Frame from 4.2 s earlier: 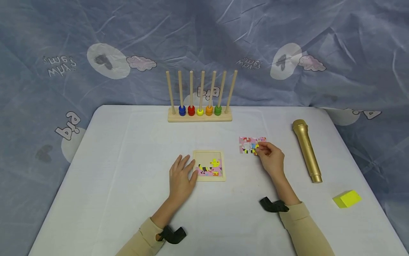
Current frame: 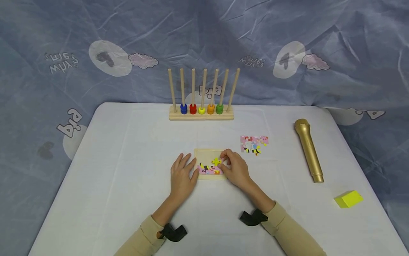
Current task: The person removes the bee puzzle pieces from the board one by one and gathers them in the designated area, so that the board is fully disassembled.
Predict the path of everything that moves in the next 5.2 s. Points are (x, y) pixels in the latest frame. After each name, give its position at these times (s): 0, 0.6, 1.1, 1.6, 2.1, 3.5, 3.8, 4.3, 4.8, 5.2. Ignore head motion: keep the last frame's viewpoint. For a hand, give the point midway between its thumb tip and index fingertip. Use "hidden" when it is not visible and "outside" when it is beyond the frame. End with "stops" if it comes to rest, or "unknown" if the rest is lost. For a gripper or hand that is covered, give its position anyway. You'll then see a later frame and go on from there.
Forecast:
puzzle piece with yellow bee face: (217, 161) (219, 157) (239, 151) (268, 146) (266, 148) stops
right hand: (224, 162) (227, 156) (248, 148) (278, 144) (275, 146) (274, 147) (276, 146) (244, 149) (207, 164) (207, 167)

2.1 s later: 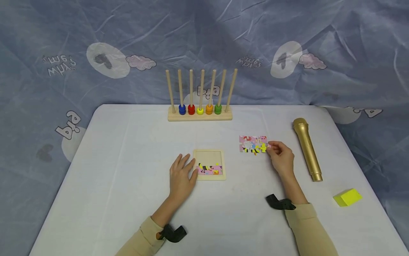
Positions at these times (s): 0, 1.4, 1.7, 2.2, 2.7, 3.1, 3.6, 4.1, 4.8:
pink puzzle piece with bee tail: (200, 170) (200, 170) (200, 170) (200, 170) (200, 170) (200, 170) (199, 169) (198, 170) (238, 156)
right hand: (273, 146) (272, 146) (274, 145) (243, 149) (206, 164) (206, 168) (206, 171) (206, 169) (245, 154)

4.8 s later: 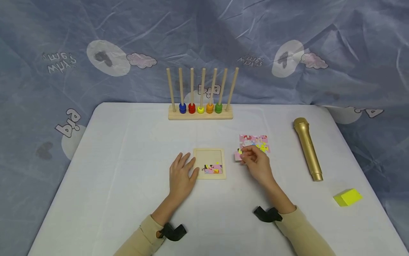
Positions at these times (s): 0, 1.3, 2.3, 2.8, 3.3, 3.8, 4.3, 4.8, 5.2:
pink puzzle piece with bee belly: (208, 169) (208, 169) (208, 169) (208, 169) (208, 169) (208, 169) (208, 169) (233, 157) (259, 154)
right hand: (245, 154) (252, 156) (251, 156) (229, 161) (213, 168) (215, 170) (215, 169) (240, 155) (267, 152)

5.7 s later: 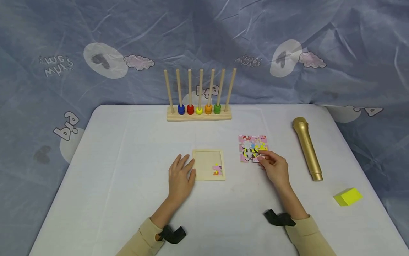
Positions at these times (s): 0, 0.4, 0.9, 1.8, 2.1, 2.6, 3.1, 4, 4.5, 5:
pink puzzle piece with orange honey pot: (217, 171) (217, 171) (217, 171) (217, 171) (217, 171) (217, 170) (217, 171) (218, 170) (262, 153) hidden
right hand: (263, 155) (262, 156) (263, 156) (264, 151) (238, 160) (222, 167) (222, 171) (225, 168) (268, 153) unknown

